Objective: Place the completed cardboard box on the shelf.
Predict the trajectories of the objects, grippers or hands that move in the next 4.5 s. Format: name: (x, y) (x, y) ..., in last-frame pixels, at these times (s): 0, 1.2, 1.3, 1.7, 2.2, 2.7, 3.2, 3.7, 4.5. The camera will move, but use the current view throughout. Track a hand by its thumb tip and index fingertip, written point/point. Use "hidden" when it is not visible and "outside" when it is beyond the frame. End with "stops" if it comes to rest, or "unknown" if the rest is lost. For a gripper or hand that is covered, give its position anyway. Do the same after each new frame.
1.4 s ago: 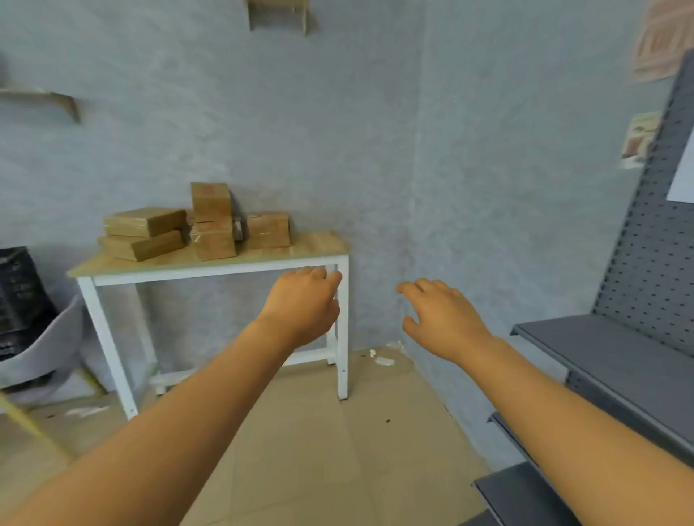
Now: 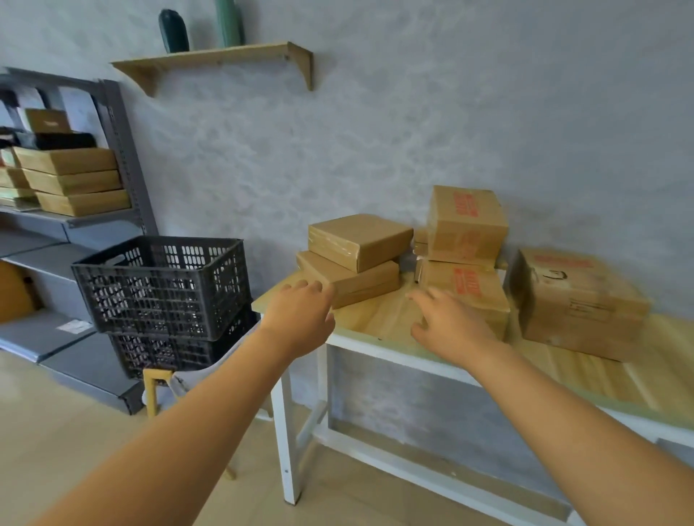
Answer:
flat cardboard box with completed sticker: (360, 240) (355, 245) (355, 244) (350, 230) (348, 186) (329, 199) (344, 214) (359, 220) (404, 296)
left hand: (333, 306)/(330, 289) (332, 222)/(327, 235) (332, 222)/(329, 234) (319, 218)/(319, 225) (347, 179)/(345, 181) (323, 184)/(309, 184) (303, 190)/(317, 200) (316, 194)/(331, 204) (362, 241)/(379, 261)
right hand: (413, 321)/(407, 294) (374, 233)/(388, 245) (373, 233)/(384, 244) (364, 220)/(384, 224) (337, 200)/(370, 173) (340, 219)/(349, 213) (372, 198)/(375, 213) (393, 209)/(392, 214) (441, 288)/(457, 310)

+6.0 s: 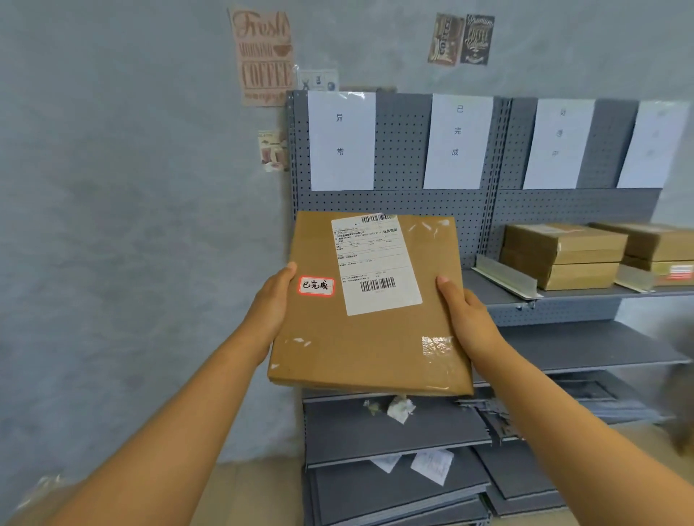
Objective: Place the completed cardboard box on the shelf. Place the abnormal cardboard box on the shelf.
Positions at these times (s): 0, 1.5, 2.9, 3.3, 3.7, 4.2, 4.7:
flat cardboard box with completed sticker: (373, 304) (473, 260) (477, 262) hidden hidden hidden hidden
left hand: (288, 262)/(312, 278) (434, 240)/(444, 251) (395, 257)/(384, 257) (299, 317)/(282, 316) (57, 467)/(16, 472) unknown
right hand: (439, 275)/(436, 290) (502, 238)/(499, 253) (421, 256)/(409, 247) (341, 294)/(321, 284) (182, 370)/(142, 361) outside unknown

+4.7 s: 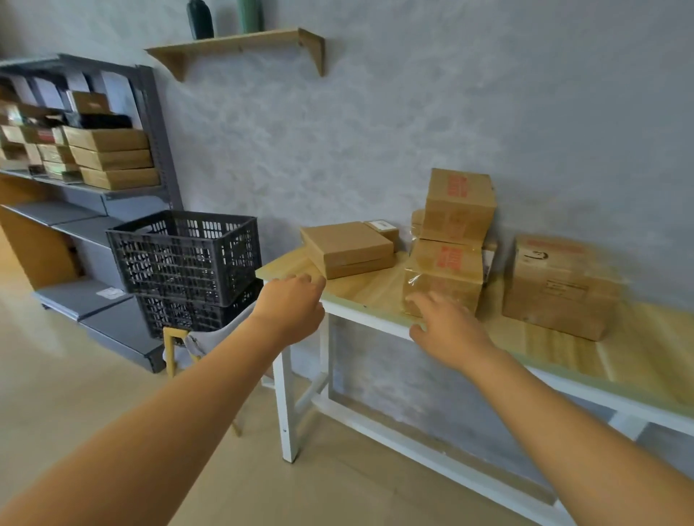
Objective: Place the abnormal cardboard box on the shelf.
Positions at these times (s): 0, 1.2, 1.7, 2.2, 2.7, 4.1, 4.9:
flat cardboard box with abnormal sticker: (347, 248) (346, 252) (343, 253) (336, 239) (318, 193) (336, 184) (344, 212)
left hand: (320, 296)/(319, 283) (323, 236)/(315, 248) (317, 238)/(317, 250) (295, 231)/(303, 230) (321, 186)/(320, 200) (284, 191)/(300, 210) (311, 195)/(319, 206)
right hand: (413, 321)/(409, 299) (365, 238)/(382, 239) (361, 238)/(379, 244) (351, 222)/(357, 232) (314, 212)/(343, 180) (342, 197)/(347, 206) (369, 201)/(368, 211)

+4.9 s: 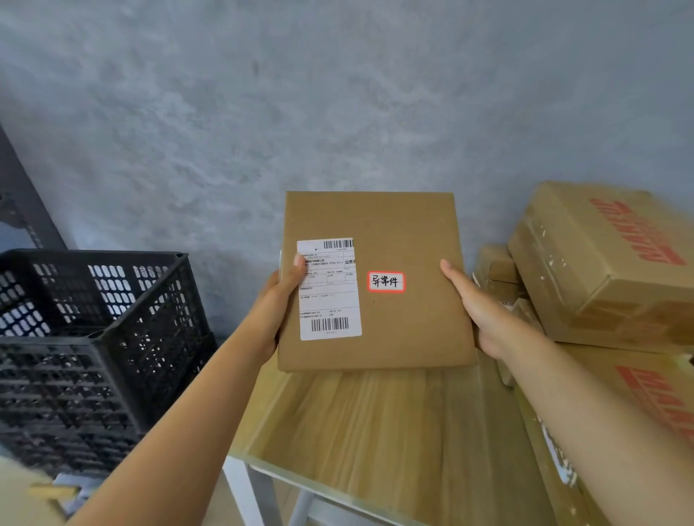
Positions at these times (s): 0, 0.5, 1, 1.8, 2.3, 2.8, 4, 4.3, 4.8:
flat cardboard box with abnormal sticker: (375, 281) (372, 299) (469, 459) hidden hidden hidden hidden hidden hidden
left hand: (307, 259)/(320, 269) (284, 264)/(314, 280) (365, 324)/(395, 357) unknown
right hand: (436, 261)/(423, 272) (447, 275)/(441, 280) (653, 484)/(612, 445) unknown

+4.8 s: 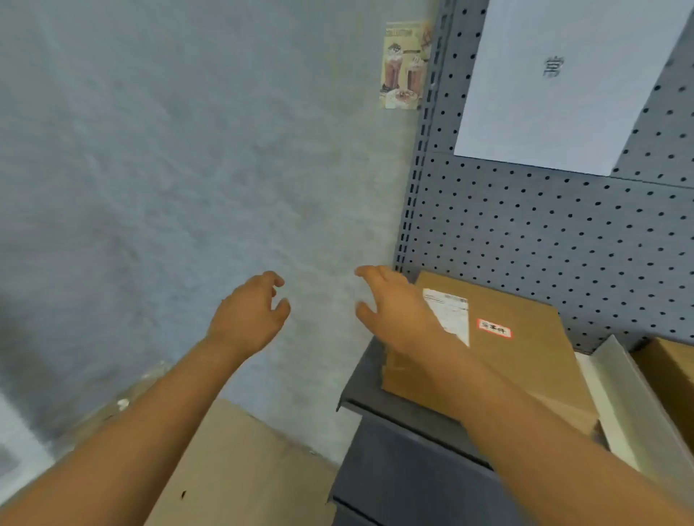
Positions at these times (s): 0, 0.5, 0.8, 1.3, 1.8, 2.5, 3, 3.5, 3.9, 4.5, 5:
small cardboard box with black logo and QR code: outside outside outside outside outside outside outside outside outside outside (242, 360)
left hand: (287, 298)/(281, 282) outside outside outside outside outside outside outside outside outside (163, 275)/(202, 295)
right hand: (358, 298)/(357, 266) outside outside outside outside outside outside outside outside outside (292, 364)/(269, 366)

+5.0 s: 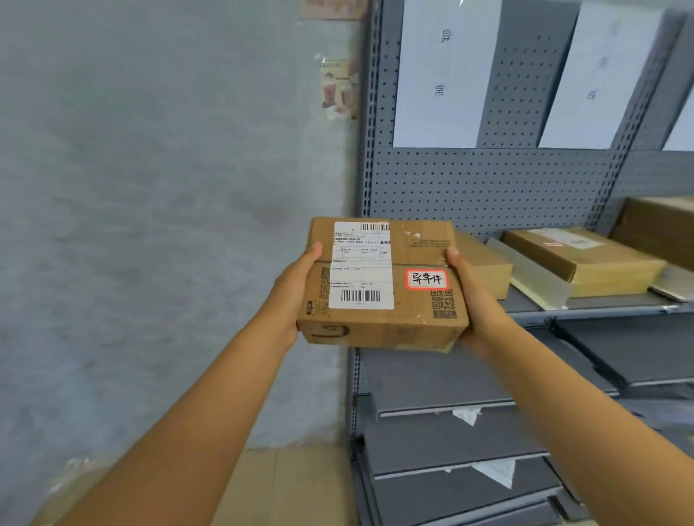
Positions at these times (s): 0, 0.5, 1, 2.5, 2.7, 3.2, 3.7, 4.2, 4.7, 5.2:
small cardboard box with black logo and QR code: (382, 282) (438, 219) (439, 221) hidden hidden hidden hidden hidden hidden hidden
left hand: (319, 246)/(338, 256) (397, 191)/(406, 202) (405, 200)/(410, 205) outside unknown
right hand: (444, 250)/(417, 267) (480, 202)/(464, 212) (467, 200)/(459, 209) (119, 349)/(89, 322) outside unknown

